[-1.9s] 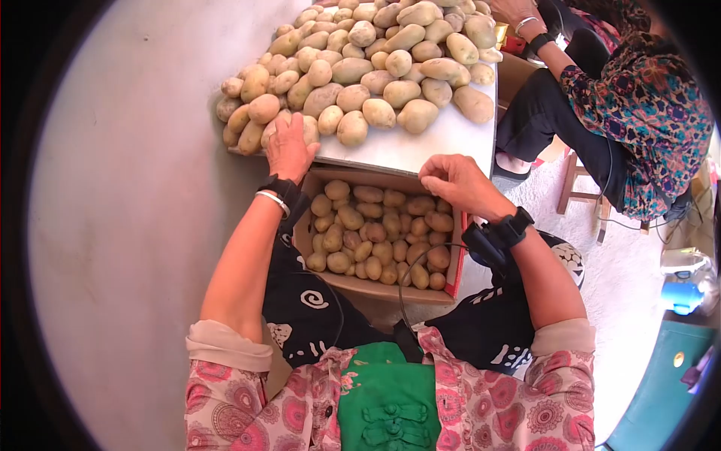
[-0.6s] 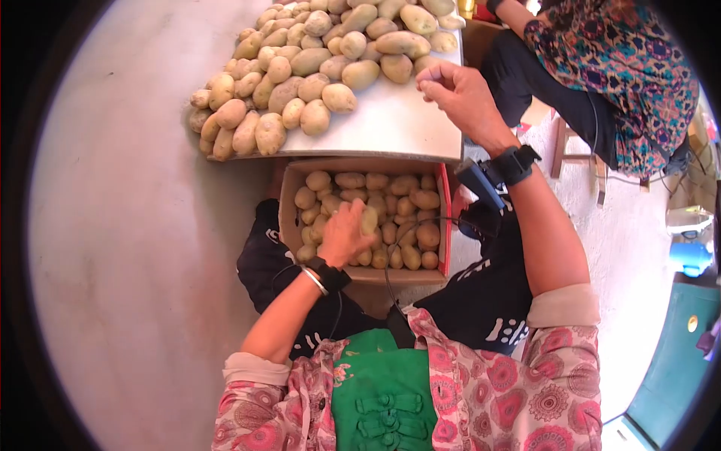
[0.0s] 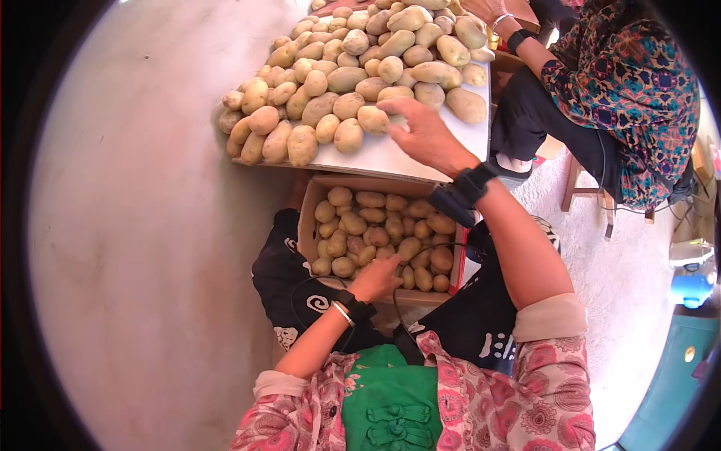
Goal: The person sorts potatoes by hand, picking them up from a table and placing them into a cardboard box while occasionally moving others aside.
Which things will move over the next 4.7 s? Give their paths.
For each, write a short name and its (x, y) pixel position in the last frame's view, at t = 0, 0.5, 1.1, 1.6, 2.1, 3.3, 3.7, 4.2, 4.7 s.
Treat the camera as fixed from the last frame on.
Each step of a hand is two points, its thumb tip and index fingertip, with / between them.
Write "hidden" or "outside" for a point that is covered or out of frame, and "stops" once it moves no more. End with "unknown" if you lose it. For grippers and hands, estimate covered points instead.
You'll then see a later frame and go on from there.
pale oval potato: (373, 118) (370, 117) (382, 136) (409, 187) hidden hidden hidden hidden hidden
large oblong tan potato: (465, 105) (465, 105) (465, 105) (465, 105) (465, 105) (465, 105) (465, 105) (461, 107) (453, 142)
left hand: (399, 280)/(400, 260) (389, 284)/(388, 262) (355, 270)/(353, 253) (416, 292)/(417, 269) (418, 287)/(423, 252) (388, 257)/(401, 229) (389, 278)/(396, 259) (356, 285)/(355, 265) (380, 298)/(377, 297)
right hand: (391, 126)/(384, 108) (378, 131)/(371, 122) (388, 151)/(376, 125) (421, 203)/(398, 177) (405, 220)/(397, 210) (423, 193)/(417, 187) (455, 142)/(455, 138) (460, 125)/(470, 99) (457, 158)/(462, 129)

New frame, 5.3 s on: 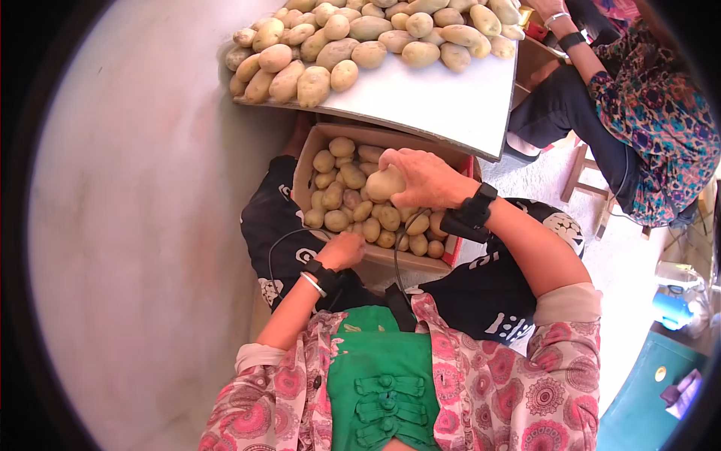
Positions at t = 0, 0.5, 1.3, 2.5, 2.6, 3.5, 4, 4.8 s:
large oblong tan potato: (385, 184) (359, 170) stops
elongated beige potato: (461, 35) (461, 35) (462, 35) (456, 97) (443, 129) hidden hidden hidden
left hand: (363, 250)/(358, 249) (364, 249)/(362, 240) (212, 217)/(208, 191) (229, 179)/(225, 167) (228, 176)/(225, 165) (233, 159)/(230, 151) (235, 165)/(236, 157) (211, 117)/(211, 111)
right hand: (398, 195)/(390, 166) (395, 145)/(391, 137) (474, 52)/(481, 26) (443, 92)/(436, 79) (432, 148)/(423, 122) (435, 133)/(429, 123) (375, 137)/(371, 128) (326, 32)/(324, 9)

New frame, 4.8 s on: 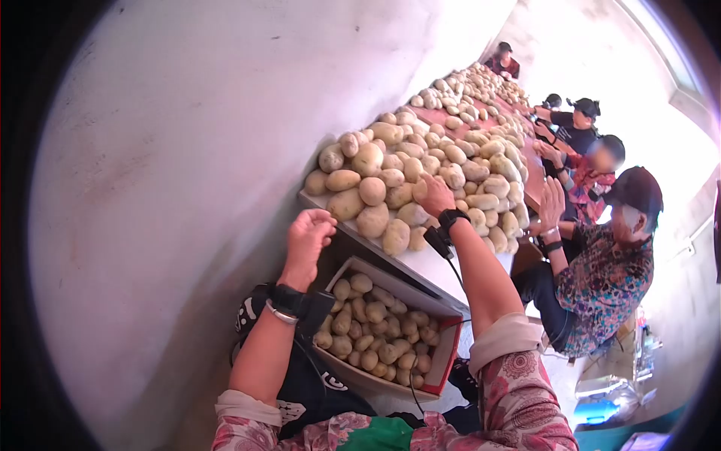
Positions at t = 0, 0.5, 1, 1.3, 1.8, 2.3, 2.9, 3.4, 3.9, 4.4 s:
light cream potato: (421, 191) (466, 229) (514, 275) (491, 303) (436, 328) (423, 317) hidden hidden hidden hidden
round pinkish potato: (372, 191) (372, 191) (372, 191) (372, 191) (372, 191) (372, 191) (372, 191) (371, 193) (526, 307) (452, 354)
left hand: (328, 223)/(328, 215) (338, 236)/(336, 233) (499, 247)/(493, 241) (360, 268)/(362, 265) (364, 242)/(365, 238) (355, 221)/(347, 206) (322, 237)/(325, 208) (316, 219)/(303, 205) (317, 210)/(308, 203) (322, 206)/(313, 197)
right hand: (419, 196)/(424, 174) (459, 214)/(465, 196) (522, 279)/(516, 261) (497, 297)/(485, 290) (435, 323)/(431, 320) (422, 321)/(426, 312) (387, 217)/(398, 187) (365, 204)/(380, 185) (524, 316)/(528, 295) (453, 360)/(454, 344)

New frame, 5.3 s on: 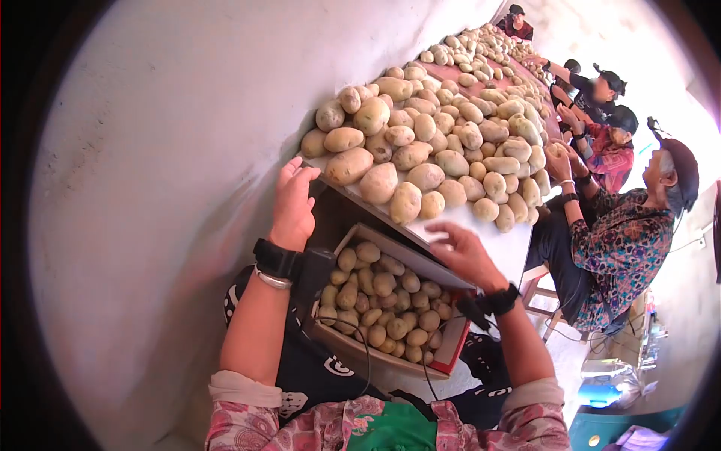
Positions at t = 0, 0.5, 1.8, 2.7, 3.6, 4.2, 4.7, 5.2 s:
knobbly pinkish-tan potato: (350, 99) (352, 98) (429, 336) hidden hidden hidden hidden hidden
oblong golden potato: (344, 140) (344, 140) (344, 140) (344, 140) (343, 129) (399, 293) hidden hidden
left hand: (312, 168)/(299, 157) (310, 161)/(299, 154) (310, 164)/(297, 161) (316, 158)/(304, 150) (299, 153)/(293, 144) (298, 154)/(293, 151) (333, 139)/(322, 137) (331, 129)/(317, 131)
right hand: (435, 249)/(431, 232) (354, 110)/(356, 80) (436, 337)/(435, 325) (413, 278)/(409, 266) (331, 141)/(356, 122) (405, 309)/(404, 276) (443, 241)/(448, 218) (446, 193)/(454, 188)

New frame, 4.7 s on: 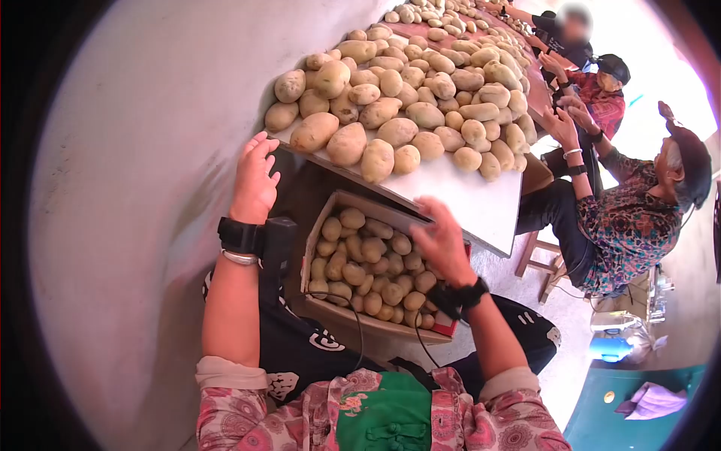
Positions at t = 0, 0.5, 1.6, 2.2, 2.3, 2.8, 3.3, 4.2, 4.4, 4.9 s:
small pale yellow potato: (407, 159) (415, 171) (434, 280) hidden hidden hidden hidden hidden hidden hidden
large lumpy yellow potato: (377, 160) (377, 160) (377, 160) (364, 157) (363, 157) (375, 171) (377, 276) (364, 293) stops
large pinkish oval potato: (347, 144) (347, 144) (347, 144) (347, 144) (347, 144) (347, 144) (347, 144) (347, 144) (343, 143) (369, 206)
left hand: (270, 138)/(265, 131) (265, 127)/(260, 126) (304, 137)/(294, 120) (384, 184)/(393, 145) (381, 182)/(391, 145) (395, 189)/(407, 156) (389, 280)/(416, 259) (235, 150)/(238, 141) (233, 143)/(239, 135) (240, 149)/(247, 138)
right hand: (415, 229)/(420, 202) (418, 169)/(428, 160) (444, 280)/(446, 272) (510, 241)/(514, 225) (519, 225)/(522, 210) (513, 192)/(509, 185) (505, 189)/(501, 180) (396, 176)/(397, 152) (341, 159)/(344, 128) (370, 231)/(363, 196)

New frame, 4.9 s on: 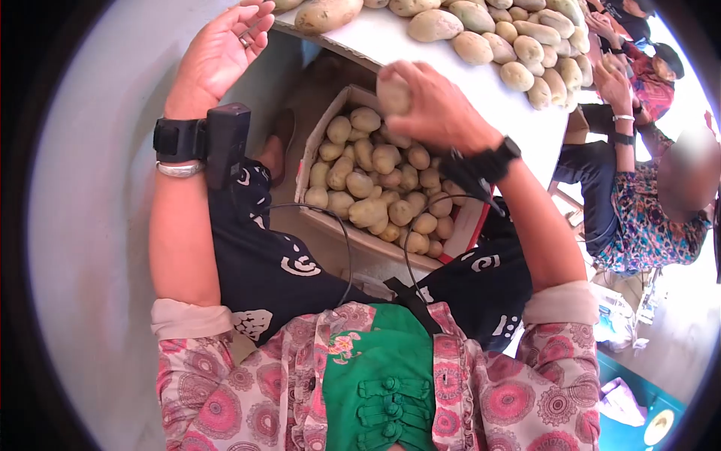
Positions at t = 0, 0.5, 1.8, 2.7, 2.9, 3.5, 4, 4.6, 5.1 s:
large pinkish oval potato: (395, 94) (488, 238) (442, 240) stops
big plump yellow potato: outside outside outside outside (444, 53) (340, 172) (321, 164) stops
long orange-tan potato: (328, 12) (328, 12) (328, 12) (328, 12) (328, 12) (328, 12) (325, 6) (319, 14) (393, 184)
left hand: (240, 11)/(251, 4) (291, 11)/(300, 5) (236, 2)/(224, 5) (229, 0)/(226, 2) outside outside (323, 22)/outside (331, 10)/(309, 10) (406, 179)/(399, 170)
right hand: (396, 118)/(392, 76) (493, 254)/(488, 227) (393, 45)/(392, 18) outside (428, 63)/(427, 12) (327, 207)/(344, 158) (498, 216)/(490, 187) (619, 150)/(605, 124) (626, 150)/(609, 123)

